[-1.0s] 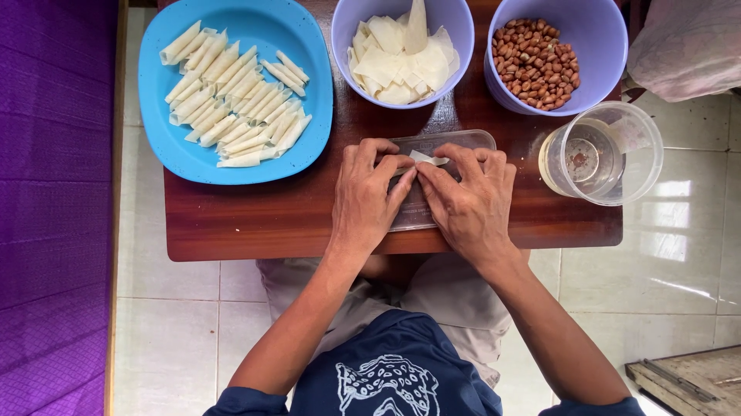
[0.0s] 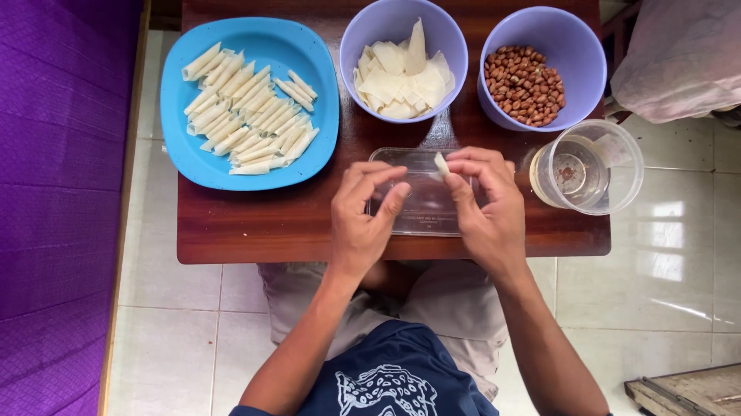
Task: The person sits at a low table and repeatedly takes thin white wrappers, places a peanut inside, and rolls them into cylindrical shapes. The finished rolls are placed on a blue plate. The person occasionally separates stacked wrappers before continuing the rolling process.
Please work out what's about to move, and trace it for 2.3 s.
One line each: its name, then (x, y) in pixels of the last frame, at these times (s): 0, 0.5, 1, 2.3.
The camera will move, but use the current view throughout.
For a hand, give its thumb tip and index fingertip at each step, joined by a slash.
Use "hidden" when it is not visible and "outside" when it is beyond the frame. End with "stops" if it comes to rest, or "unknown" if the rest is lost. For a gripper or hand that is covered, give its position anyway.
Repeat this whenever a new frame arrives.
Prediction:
white rolled wrapper: (441, 165) (437, 184) (437, 216) (424, 234)
left hand: (407, 186)/(407, 170) (434, 205)/(428, 200) (433, 228)/(438, 207) (437, 264)/(434, 218)
right hand: (447, 173)/(443, 168) (442, 196)/(426, 193) (440, 217)/(436, 235) (426, 246)/(417, 242)

